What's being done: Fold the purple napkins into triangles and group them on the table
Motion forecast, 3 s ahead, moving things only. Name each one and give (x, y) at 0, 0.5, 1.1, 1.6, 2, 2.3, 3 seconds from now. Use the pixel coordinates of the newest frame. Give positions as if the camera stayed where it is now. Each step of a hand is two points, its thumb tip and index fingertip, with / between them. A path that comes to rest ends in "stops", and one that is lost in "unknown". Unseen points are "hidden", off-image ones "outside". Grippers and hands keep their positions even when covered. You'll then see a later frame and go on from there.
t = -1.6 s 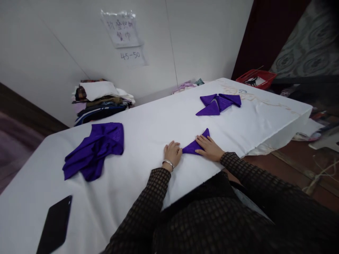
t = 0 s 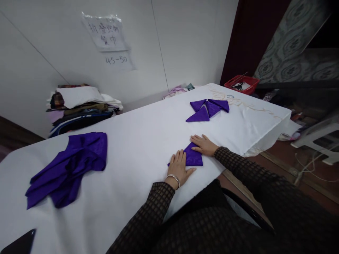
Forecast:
purple triangular folded napkin: (192, 157) (192, 155) (187, 154) (186, 155) (186, 151) (185, 151) (178, 121)
left hand: (195, 167)/(186, 153) (194, 167)/(186, 153) (172, 160)/(180, 149) (180, 156)/(178, 158) (186, 150)/(184, 147) (183, 150)/(183, 145) (179, 118)/(179, 118)
right hand: (192, 148)/(189, 140) (198, 142)/(192, 138) (200, 147)/(194, 140) (204, 153)/(200, 147) (205, 154)/(200, 148) (205, 152)/(200, 143) (183, 122)/(183, 122)

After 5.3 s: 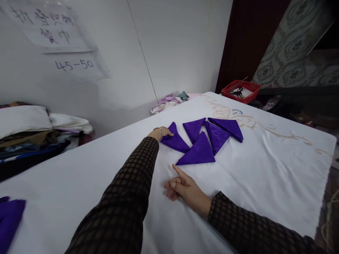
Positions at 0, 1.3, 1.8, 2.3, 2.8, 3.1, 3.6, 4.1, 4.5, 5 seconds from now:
purple cloth napkin: (11, 219) (11, 219) (11, 219) (11, 219) (11, 219) (11, 219) (11, 219) (11, 219) (11, 219) (23, 230)
right hand: (171, 182)/(173, 164) (170, 185)/(169, 168) (170, 188)/(169, 169) (173, 173)/(169, 166) (179, 159)/(181, 150) (178, 159)/(181, 149) (174, 169)/(174, 156) outside outside outside

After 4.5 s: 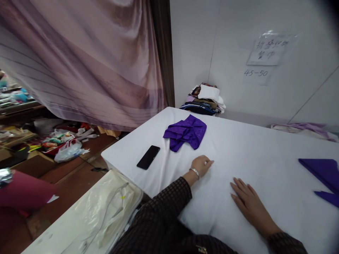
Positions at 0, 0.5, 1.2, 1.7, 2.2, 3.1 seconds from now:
purple cloth napkin: (186, 131) (186, 130) (187, 129) (201, 138) (221, 184) (228, 192)
left hand: (212, 161)/(210, 165) (182, 136)/(179, 130) (181, 135)/(182, 129) (212, 149)/(214, 149) (259, 247)/(266, 247) (210, 175)/(210, 174)
right hand: (232, 197)/(229, 184) (233, 197)/(229, 184) (232, 197)/(229, 184) (237, 193)/(235, 179) (249, 187)/(256, 175) (278, 194)/(277, 189)

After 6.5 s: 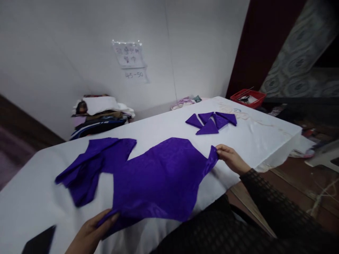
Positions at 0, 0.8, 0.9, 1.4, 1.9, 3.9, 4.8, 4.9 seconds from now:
purple cloth napkin: (159, 180) (165, 180) (164, 179) (167, 173) (177, 176) (163, 180) (155, 164) (149, 150)
left hand: (118, 213)/(121, 211) (118, 199)/(115, 196) (119, 193)/(117, 188) (182, 209)/(191, 200) (154, 158)/(153, 152) unknown
right hand: (216, 152)/(214, 152) (206, 148)/(207, 146) (203, 146)/(204, 144) (181, 188)/(168, 180) (182, 216)/(174, 215) (196, 156)/(193, 155) (198, 123)/(197, 124) (197, 113)/(196, 115)

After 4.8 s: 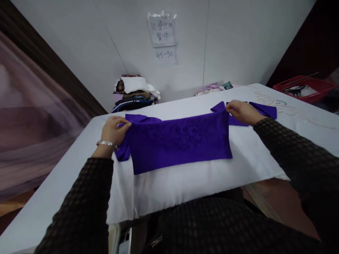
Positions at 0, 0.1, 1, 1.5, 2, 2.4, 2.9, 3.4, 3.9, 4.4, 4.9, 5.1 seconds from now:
purple cloth napkin: (179, 141) (175, 127) (191, 151) (189, 151) (189, 151) (189, 151) (189, 151) (189, 151) (189, 151) (189, 148) stops
left hand: (131, 123)/(129, 125) (124, 112)/(123, 114) (152, 181)/(153, 180) (154, 158)/(149, 153) (159, 154)/(152, 148) (170, 153)/(166, 144) unknown
right hand: (229, 109)/(227, 111) (230, 98)/(228, 100) (243, 164)/(236, 163) (210, 159)/(205, 153) (209, 158)/(207, 148) (197, 156)/(196, 145) (209, 138)/(211, 131) (193, 148)/(191, 138) (225, 129)/(224, 128) (220, 130)/(219, 131) stops

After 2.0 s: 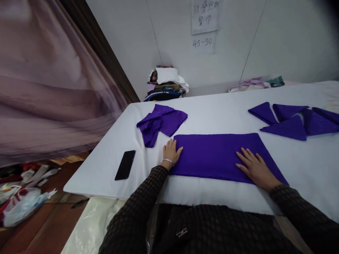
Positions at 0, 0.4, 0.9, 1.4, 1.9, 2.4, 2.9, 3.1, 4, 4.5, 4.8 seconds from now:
purple cloth napkin: (220, 157) (220, 157) (220, 157) (220, 157) (220, 157) (218, 150) stops
left hand: (182, 147)/(176, 140) (194, 149)/(190, 139) unknown
right hand: (238, 166)/(236, 153) (225, 161)/(224, 147) (242, 143)/(245, 135) (220, 150)/(219, 139) (266, 136)/(264, 135) (258, 137)/(257, 137) (260, 136)/(259, 138) (261, 134)/(259, 136) (256, 133)/(255, 135) (248, 134)/(246, 130) (212, 153)/(210, 140)

